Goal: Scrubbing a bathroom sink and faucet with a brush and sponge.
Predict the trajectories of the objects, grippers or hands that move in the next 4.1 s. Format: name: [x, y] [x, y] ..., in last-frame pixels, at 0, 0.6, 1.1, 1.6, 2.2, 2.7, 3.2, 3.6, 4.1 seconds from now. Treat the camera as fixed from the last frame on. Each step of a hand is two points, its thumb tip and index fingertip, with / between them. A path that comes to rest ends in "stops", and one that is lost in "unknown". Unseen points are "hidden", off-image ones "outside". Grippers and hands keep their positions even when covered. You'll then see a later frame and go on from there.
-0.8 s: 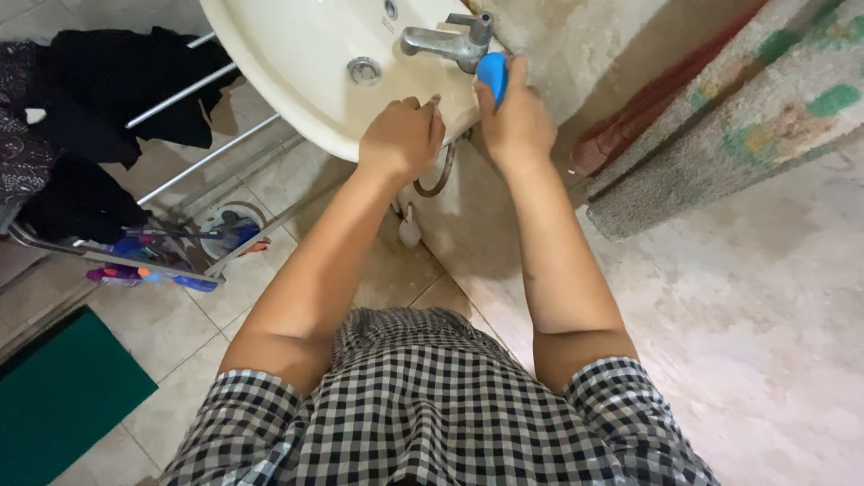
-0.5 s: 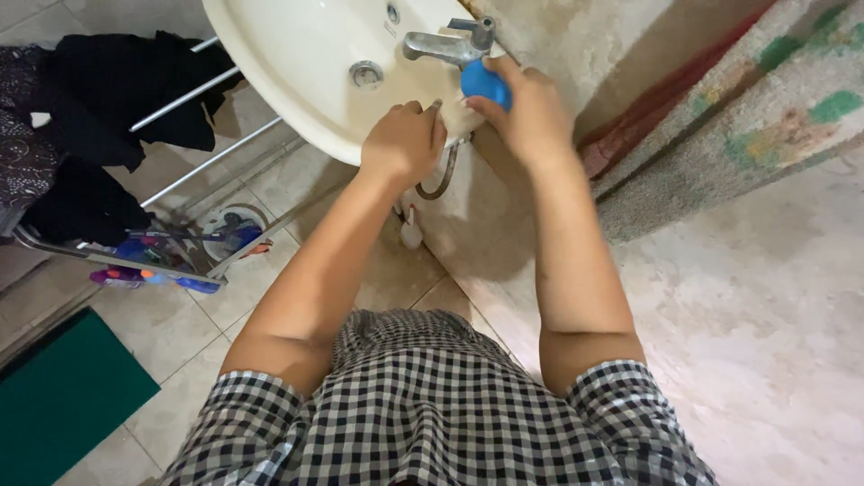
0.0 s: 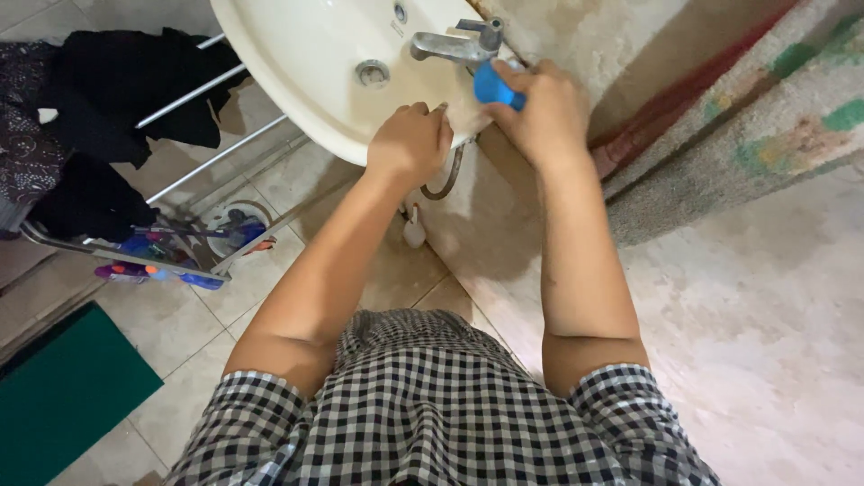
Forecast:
blue scrub brush: [497, 86] [499, 81] [486, 94] [462, 104] [496, 90] [467, 110] [468, 113] [478, 108] [487, 95]
left hand: [445, 121]/[442, 114] [443, 119]/[440, 115] [443, 120]/[440, 117] [445, 124]/[435, 126] [443, 120]/[436, 124] [444, 125]/[437, 128] [446, 127]/[436, 132] [444, 124]/[438, 130] [444, 122]/[440, 120]
right hand: [485, 111]/[497, 63] [492, 92]/[514, 57] [480, 103]/[507, 68] [453, 111]/[480, 87] [486, 99]/[515, 74] [457, 122]/[486, 88] [459, 122]/[489, 90] [469, 120]/[497, 91] [479, 106]/[502, 80]

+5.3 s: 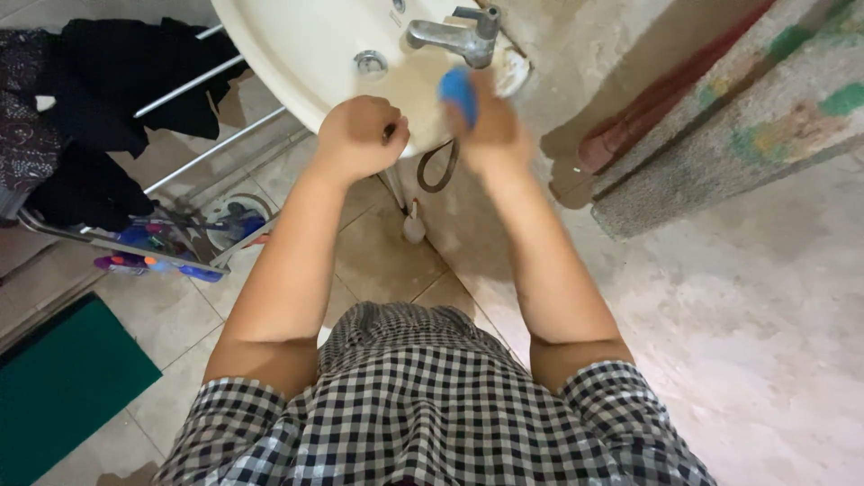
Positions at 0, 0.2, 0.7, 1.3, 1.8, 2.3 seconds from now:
blue scrub brush: [458, 96] [459, 96] [421, 122] [473, 88] [457, 109] [436, 134]
left hand: [402, 125]/[391, 136] [404, 125]/[392, 134] [402, 133]/[388, 136] [395, 129]/[393, 130] [406, 130]/[395, 143] [415, 141]/[406, 143]
right hand: [450, 103]/[471, 74] [449, 105]/[476, 71] [405, 140]/[429, 99] [456, 93]/[490, 64] [451, 124]/[463, 86] [421, 149]/[446, 103]

